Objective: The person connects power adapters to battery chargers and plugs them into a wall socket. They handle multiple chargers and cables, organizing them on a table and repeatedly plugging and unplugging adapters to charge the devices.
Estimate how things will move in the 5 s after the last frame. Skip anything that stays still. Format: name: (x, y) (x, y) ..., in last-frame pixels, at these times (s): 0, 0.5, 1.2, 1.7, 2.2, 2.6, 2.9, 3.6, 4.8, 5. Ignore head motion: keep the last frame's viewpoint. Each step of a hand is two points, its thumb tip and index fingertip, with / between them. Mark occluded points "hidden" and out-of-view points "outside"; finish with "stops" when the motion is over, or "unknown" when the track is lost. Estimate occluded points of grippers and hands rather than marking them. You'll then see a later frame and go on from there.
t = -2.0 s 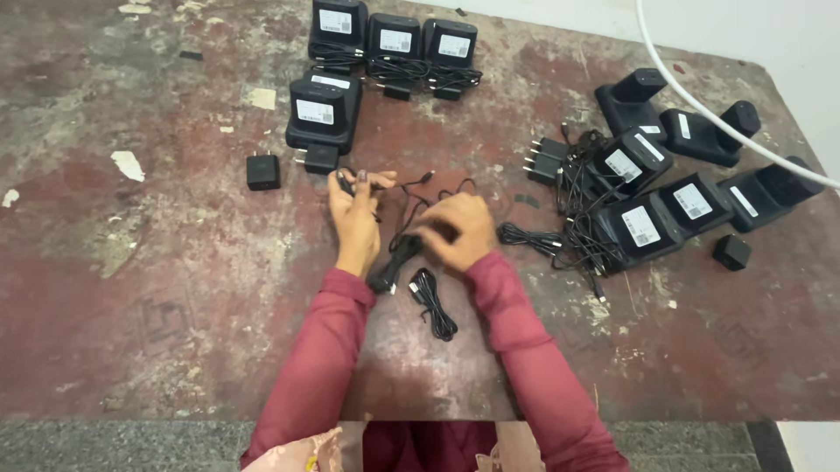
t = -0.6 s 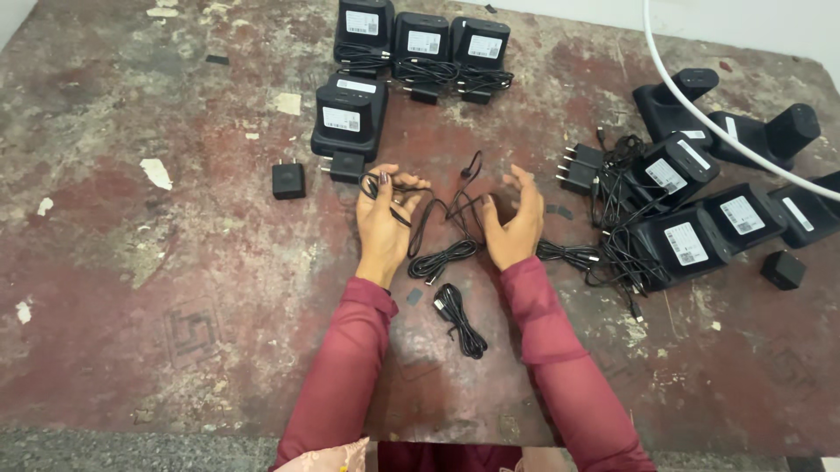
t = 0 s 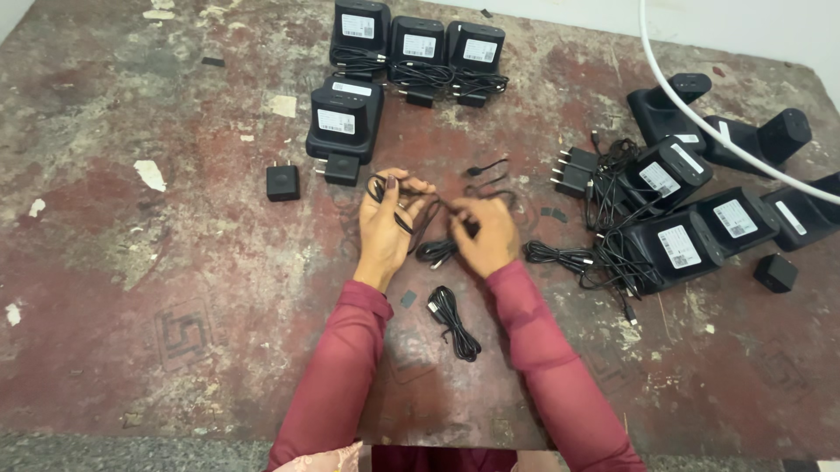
long black USB cable: (428, 207) (432, 207) (452, 197) (414, 228) (435, 211) (435, 207) (445, 202) (443, 211) (437, 200) (435, 189)
left hand: (390, 180)/(402, 175) (402, 181)/(414, 177) (427, 192)/(431, 167) (355, 191)/(370, 176) (390, 187)/(420, 183) (397, 184)/(426, 182) (421, 193)/(436, 189) (415, 189)/(415, 172) (427, 200)/(388, 152) (420, 192)/(372, 155)
right hand: (455, 220)/(455, 205) (430, 241)/(437, 227) (474, 205)/(474, 203) (433, 251)/(439, 238) (462, 212)/(462, 200) (468, 206)/(465, 193) (463, 215)/(469, 207) (483, 199)/(489, 196) (438, 236)/(445, 210) (451, 222)/(452, 204)

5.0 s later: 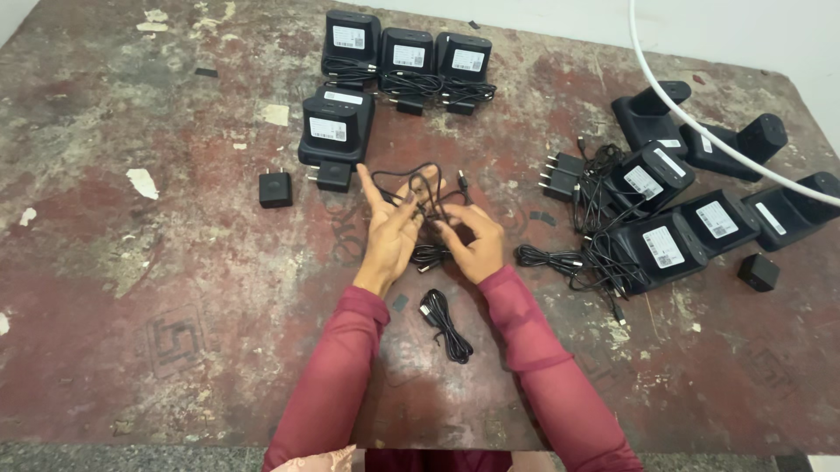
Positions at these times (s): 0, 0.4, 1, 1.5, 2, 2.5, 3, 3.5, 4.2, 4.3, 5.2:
long black USB cable: (425, 194) (450, 178) (408, 212) (405, 221) (465, 204) (458, 192) (462, 205) (445, 210) (386, 208) (381, 207) (409, 204)
left hand: (410, 197)/(364, 161) (412, 202)/(335, 164) (375, 187)/(374, 161) (379, 189)/(388, 171) (474, 249)/(462, 213) (438, 226)/(441, 196) (445, 225)/(451, 206) (444, 229)/(453, 209) (389, 189)/(397, 178) (377, 185)/(388, 174) (413, 200)/(414, 186)
right hand: (441, 226)/(441, 209) (503, 197)/(501, 188) (429, 240)/(435, 216) (444, 222)/(449, 222) (483, 203)/(482, 196) (501, 201)/(497, 192) (509, 205)/(497, 172) (465, 233)/(459, 185) (442, 238)/(426, 214) (445, 233)/(439, 212) (464, 212)/(469, 201)

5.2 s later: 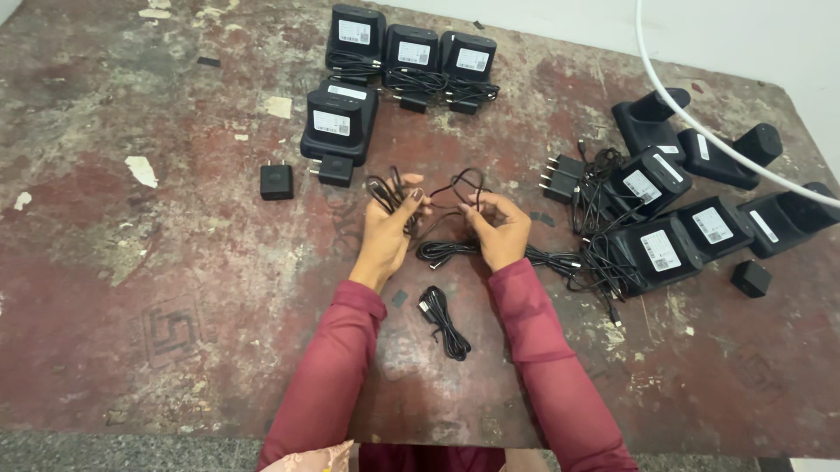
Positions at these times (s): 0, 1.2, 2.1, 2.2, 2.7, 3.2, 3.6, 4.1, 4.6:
long black USB cable: (413, 199) (420, 193) (410, 202) (411, 199) (424, 209) (410, 208) (427, 218) (443, 223) (419, 209)
bundled black USB cable: (448, 252) (448, 252) (448, 252) (448, 252) (448, 252) (465, 237) (517, 237) stops
left hand: (418, 195)/(419, 181) (426, 203)/(435, 189) (419, 197)/(418, 184) (432, 205)/(427, 192) (442, 215)/(454, 220) (412, 189)/(427, 191) (424, 196)/(441, 199) (456, 243)/(466, 215) (410, 189)/(432, 190)
right hand: (467, 208)/(473, 198) (474, 210)/(468, 205) (504, 194)/(509, 191) (483, 204)/(516, 175) (441, 239)/(442, 221) (480, 204)/(485, 202) (490, 196)/(495, 186) (506, 203)/(519, 181) (461, 216)/(468, 191)

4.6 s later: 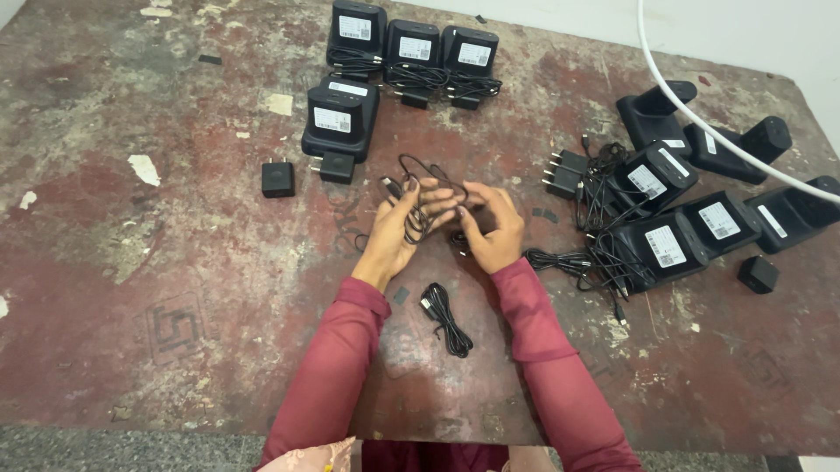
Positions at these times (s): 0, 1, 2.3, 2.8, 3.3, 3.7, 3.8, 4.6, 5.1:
long black USB cable: (420, 203) (454, 250) (428, 221) (443, 234) (423, 220) (422, 220) (424, 219) (434, 206) (445, 221)
left hand: (411, 183)/(433, 183) (460, 293)/(470, 292) (453, 227)/(441, 224) (468, 258)/(455, 249) (438, 238)/(458, 220) (435, 245)/(460, 199) (438, 241)/(453, 199) (460, 228)/(452, 193) (468, 255)/(468, 223)
right hand: (462, 210)/(470, 185) (430, 244)/(424, 201) (452, 220)/(450, 187) (440, 229)/(442, 204) (447, 223)/(446, 210) (453, 216)/(450, 206) (471, 203)/(468, 192) (463, 203)/(464, 191) (457, 209)/(458, 199)

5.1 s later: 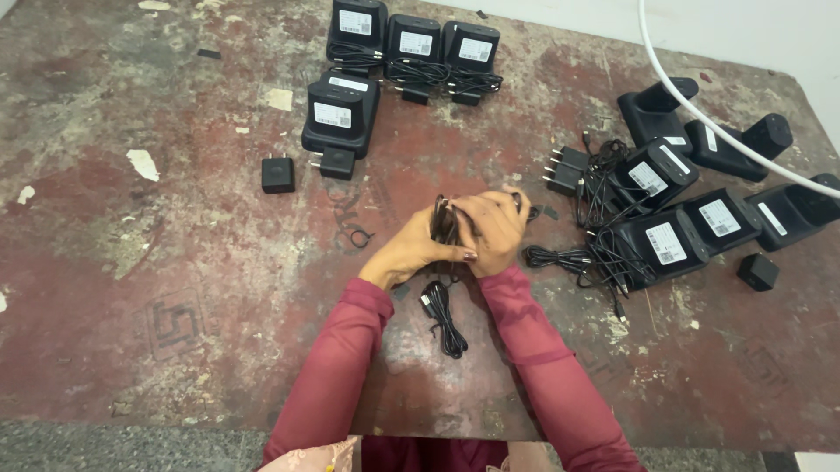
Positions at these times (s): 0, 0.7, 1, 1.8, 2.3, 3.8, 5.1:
long black USB cable: (446, 223) (418, 207) (398, 202) (409, 201) (425, 210) (436, 213) (445, 204)
left hand: (468, 257)/(468, 225) (421, 189)/(432, 183) (386, 174)/(399, 179) (429, 189)/(418, 187) (454, 214)/(442, 190) (453, 208)/(443, 183) (442, 212)/(442, 189)
right hand: (458, 211)/(459, 201) (447, 217)/(451, 197) (452, 212)/(449, 205) (444, 228)/(459, 190) (440, 232)/(446, 177) (458, 211)/(469, 192) (462, 206)/(462, 194)

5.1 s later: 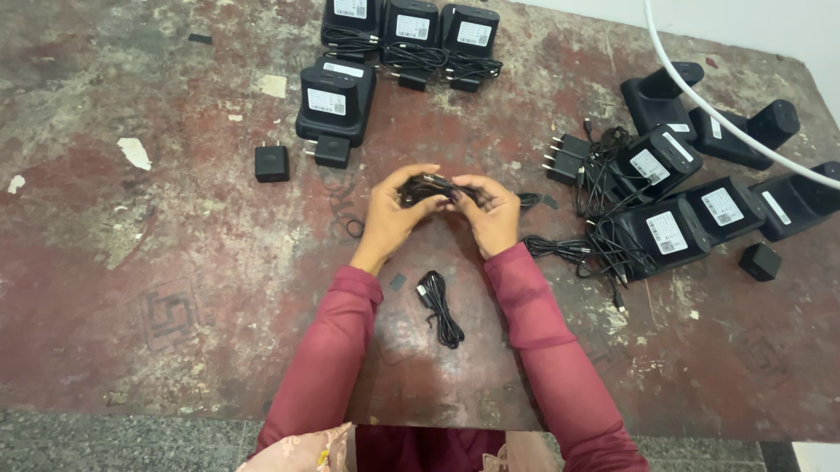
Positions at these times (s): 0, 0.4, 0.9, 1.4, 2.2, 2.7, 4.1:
long black USB cable: (440, 191) (443, 199) (437, 197) (385, 198) (326, 139) stops
square black power adapter: (270, 163) (270, 163) (270, 163) (270, 163) (270, 175) (368, 211) (439, 177)
black two-pin power adapter: (564, 168) (564, 168) (564, 168) (564, 168) (564, 168) (564, 168) (515, 161)
small black cable tie loop: (354, 228) (354, 228) (354, 228) (354, 228) (354, 228) (414, 223) hidden
left hand: (436, 200)/(436, 176) (440, 207)/(446, 185) (436, 204)/(437, 180) (375, 199)/(375, 185) (291, 191)/(266, 158) (386, 227)/(366, 198) (457, 204)/(467, 198)
right hand: (457, 193)/(457, 181) (461, 198)/(460, 188) (454, 196)/(446, 184) (403, 209)/(395, 187) (341, 158)/(348, 125) (413, 229)/(411, 221) (530, 174)/(532, 159)

